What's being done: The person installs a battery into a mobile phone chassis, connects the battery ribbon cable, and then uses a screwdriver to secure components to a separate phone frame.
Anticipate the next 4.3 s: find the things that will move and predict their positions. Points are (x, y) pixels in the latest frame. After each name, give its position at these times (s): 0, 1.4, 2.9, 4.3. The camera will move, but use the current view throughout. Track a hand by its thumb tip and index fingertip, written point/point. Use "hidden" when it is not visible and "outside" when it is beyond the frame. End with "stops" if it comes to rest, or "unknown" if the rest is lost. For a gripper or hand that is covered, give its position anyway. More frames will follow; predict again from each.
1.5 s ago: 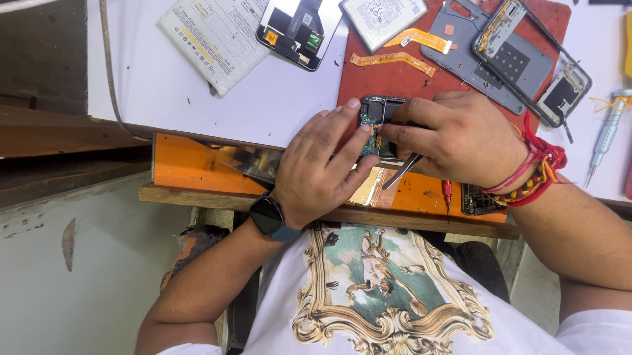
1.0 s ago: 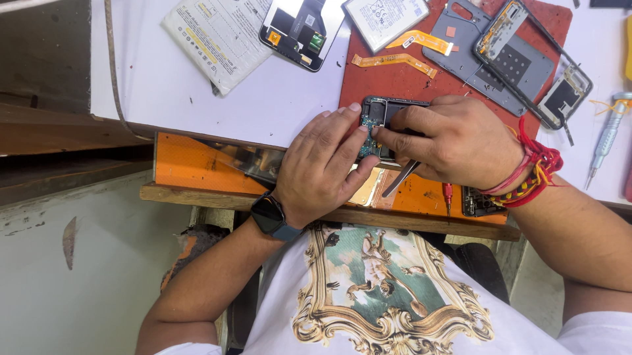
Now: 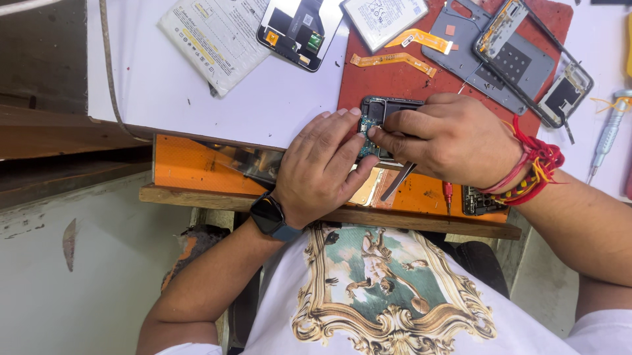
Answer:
white phone battery: (383, 16) (383, 16) (378, 16) (407, 241)
metal tweezers: (400, 178) (546, 89) outside (469, 201)
left hand: (372, 158)/(359, 136) (374, 165)/(375, 138) (375, 168)/(374, 137) (402, 223)/(409, 210)
right hand: (404, 156)/(375, 137) (495, 98)/(506, 74) (394, 43)/outside (425, 230)/(420, 217)

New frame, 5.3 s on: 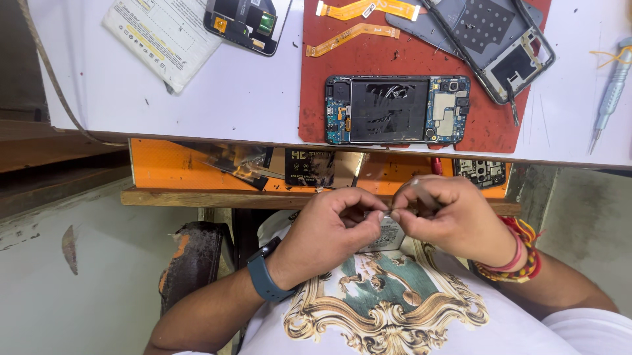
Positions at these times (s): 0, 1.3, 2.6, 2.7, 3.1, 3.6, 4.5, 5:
white phone battery: (385, 233) (384, 234) (389, 236) (391, 239) (395, 237) (393, 211) (410, 114) (404, 109)
metal tweezers: (427, 195) (430, 251) (445, 210) (447, 210) (453, 211) (474, 192) (490, 181) (481, 181)
left hand: (381, 221)/(385, 216) (380, 222)/(383, 219) (389, 232)/(387, 226) (388, 234)/(387, 227) (390, 237)/(390, 230) (388, 221)/(385, 172) (384, 151)/(423, 107) (390, 147)/(403, 106)
right hand: (398, 219)/(402, 215) (403, 230)/(398, 215) (407, 235)/(402, 222) (412, 235)/(406, 224) (411, 233)/(410, 230) (428, 201)/(423, 195) (445, 189)/(438, 173) (438, 187)/(431, 173)

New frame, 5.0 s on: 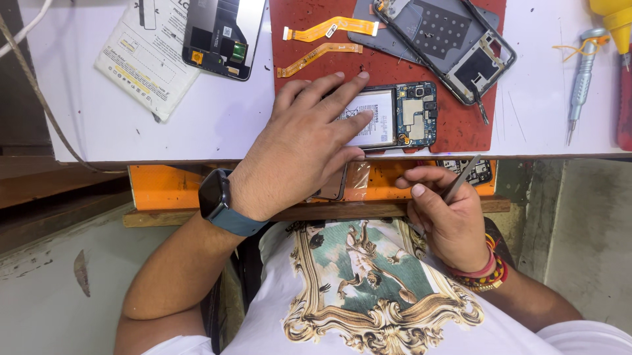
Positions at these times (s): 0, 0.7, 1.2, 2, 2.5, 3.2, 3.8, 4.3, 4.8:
metal tweezers: (461, 180) (442, 175) (428, 146) (481, 152) (468, 154) (450, 162) (442, 167) stops
left hand: (360, 156)/(368, 115) (369, 155)/(387, 121) (357, 153)/(381, 120) (358, 156)/(396, 125) (362, 165)/(395, 124) (362, 179)/(393, 126) (372, 157)/(395, 121) (360, 185)/(391, 123) (357, 160)/(391, 122)
right hand: (420, 189)/(412, 176) (412, 168)/(419, 134) (405, 139)/(409, 132) (447, 136)/(451, 126) (439, 136)/(445, 126) (426, 148)/(429, 128) (425, 152)/(423, 128) stops

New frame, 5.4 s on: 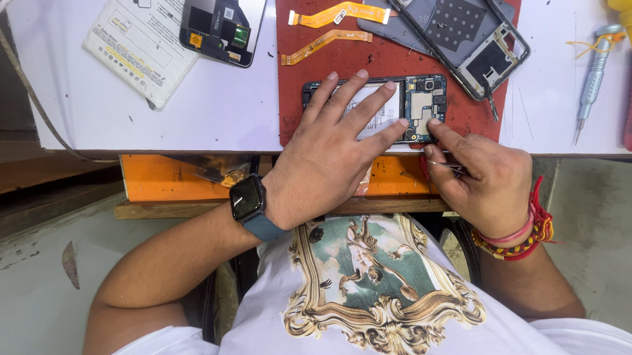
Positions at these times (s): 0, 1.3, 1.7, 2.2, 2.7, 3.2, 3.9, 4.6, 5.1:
metal tweezers: (449, 166) (449, 166) (449, 168) (449, 166) (445, 167) (443, 164) (453, 162) (461, 123) (358, 17)
left hand: (365, 160)/(403, 123) (375, 156)/(411, 126) (389, 166)/(409, 124) (372, 158)/(410, 127) (368, 167)/(408, 119) (366, 165)/(413, 119) (327, 157)/(321, 126) (324, 154)/(316, 118) (322, 152)/(314, 122)
right hand: (430, 148)/(432, 124) (431, 148)/(433, 124) (430, 148)/(432, 123) (430, 149)/(434, 124) (427, 150)/(431, 124) (428, 148)/(432, 122) (427, 147)/(435, 123) (426, 119)/(431, 97) (354, 30)/(356, 18)

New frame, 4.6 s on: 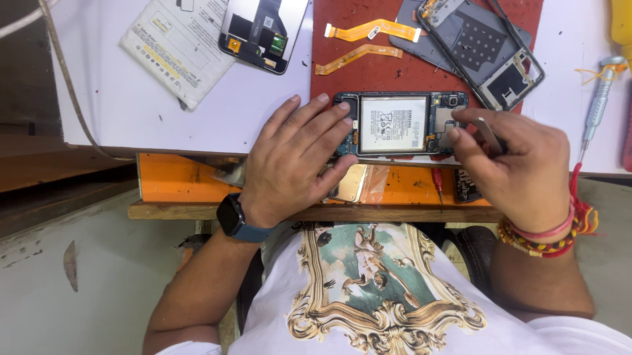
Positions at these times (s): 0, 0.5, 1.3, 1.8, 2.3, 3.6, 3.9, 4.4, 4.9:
metal tweezers: (489, 136) (398, 31) (403, 42) (457, 133) (578, 341) (425, 24) (468, 47) (477, 105) (466, 99)
wide orange flex cable marked 2: (373, 28) (373, 28) (373, 28) (373, 28) (373, 28) (378, 37) (390, 43) (403, 128) (396, 123)
right hand: (455, 131)/(461, 110) (393, 43)/(396, 32) (385, 66)/(393, 57) unknown

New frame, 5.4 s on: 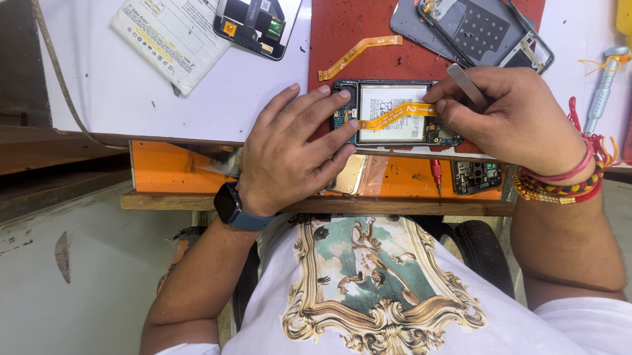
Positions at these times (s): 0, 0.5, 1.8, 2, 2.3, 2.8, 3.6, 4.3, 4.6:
metal tweezers: (467, 87) (481, 81) (458, 138) (456, 134) (460, 138) (462, 135) (441, 154) (437, 155) (442, 183)
left hand: (350, 149)/(353, 126) (351, 148)/(354, 127) (350, 147)/(351, 110) (353, 143)/(354, 122) (356, 145)/(356, 118) (359, 148)/(360, 125) (385, 164)/(389, 143) (414, 161)/(430, 113) (413, 160)/(428, 113)
right hand: (445, 108)/(432, 101) (450, 105)/(442, 100) (444, 137)/(441, 117) (443, 133)/(439, 116) (445, 133)/(443, 119) (447, 131)/(443, 110) (449, 152)/(439, 118) (437, 155)/(436, 124) (440, 171)/(437, 143)

